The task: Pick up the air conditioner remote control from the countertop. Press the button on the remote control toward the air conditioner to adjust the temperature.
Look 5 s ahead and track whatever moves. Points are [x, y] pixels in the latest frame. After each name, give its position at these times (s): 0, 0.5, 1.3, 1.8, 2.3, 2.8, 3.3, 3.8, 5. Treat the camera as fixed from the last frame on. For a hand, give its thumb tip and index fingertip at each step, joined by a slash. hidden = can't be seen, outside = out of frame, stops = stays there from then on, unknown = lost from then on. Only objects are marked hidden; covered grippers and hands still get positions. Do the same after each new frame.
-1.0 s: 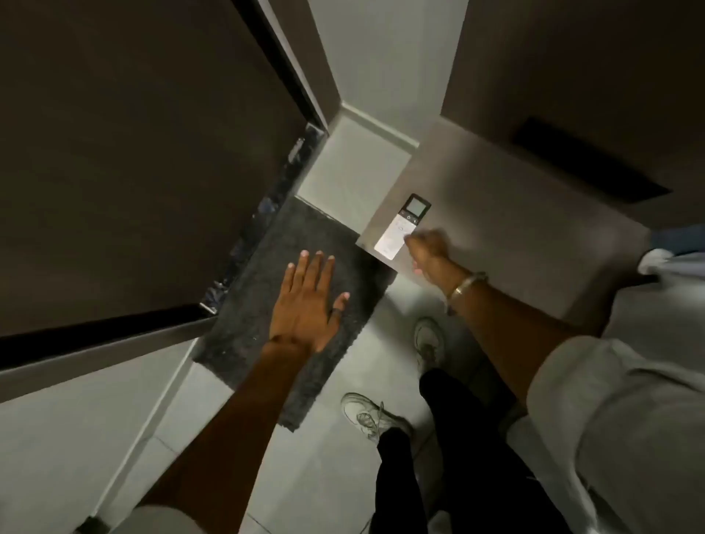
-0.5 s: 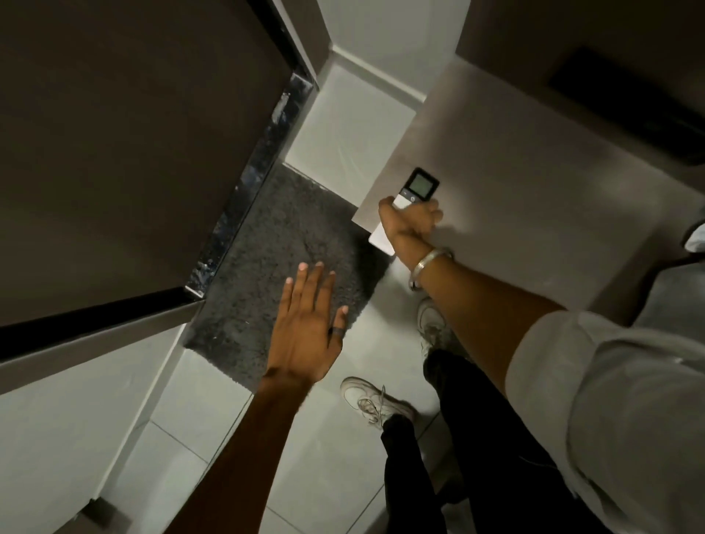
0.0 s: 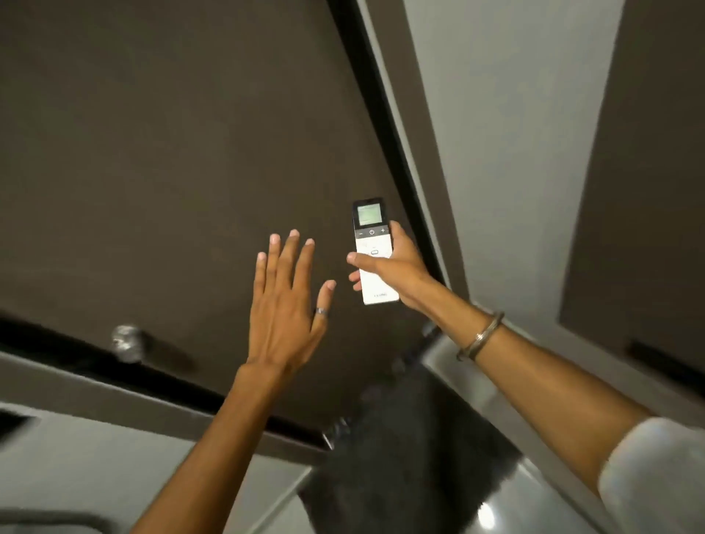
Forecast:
white and black air conditioner remote: [374, 251] outside hidden hidden hidden hidden hidden hidden hidden

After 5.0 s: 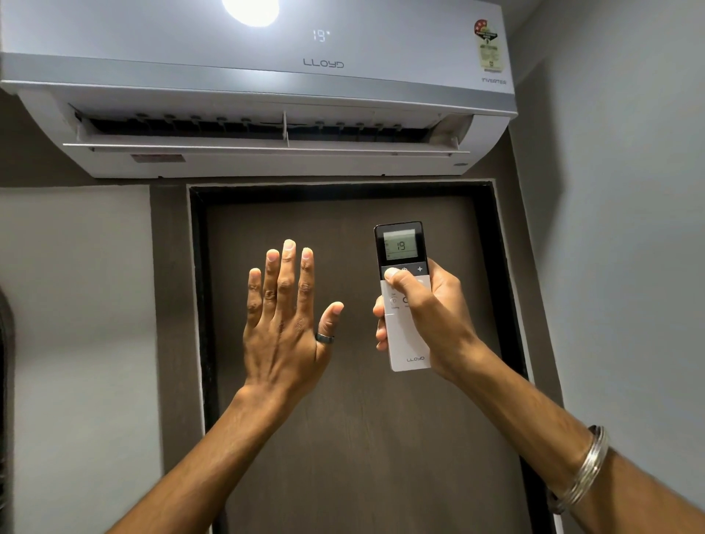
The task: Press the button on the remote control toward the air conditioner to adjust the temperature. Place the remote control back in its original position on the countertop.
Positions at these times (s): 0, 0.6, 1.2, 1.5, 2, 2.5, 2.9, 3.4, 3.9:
white and black air conditioner remote: [405, 297] [408, 300] [407, 301] [403, 299] [399, 299] [428, 346] outside outside outside
left hand: [336, 301]/[301, 251] [337, 299]/[298, 247] [335, 299]/[296, 247] [330, 298]/[292, 247] [328, 297]/[291, 245] [360, 356]/[327, 308] outside outside outside
right hand: [390, 269]/[389, 269] [391, 273]/[392, 276] [389, 273]/[389, 277] [386, 273]/[387, 275] [381, 272]/[381, 274] [405, 344]/[426, 331] outside outside outside

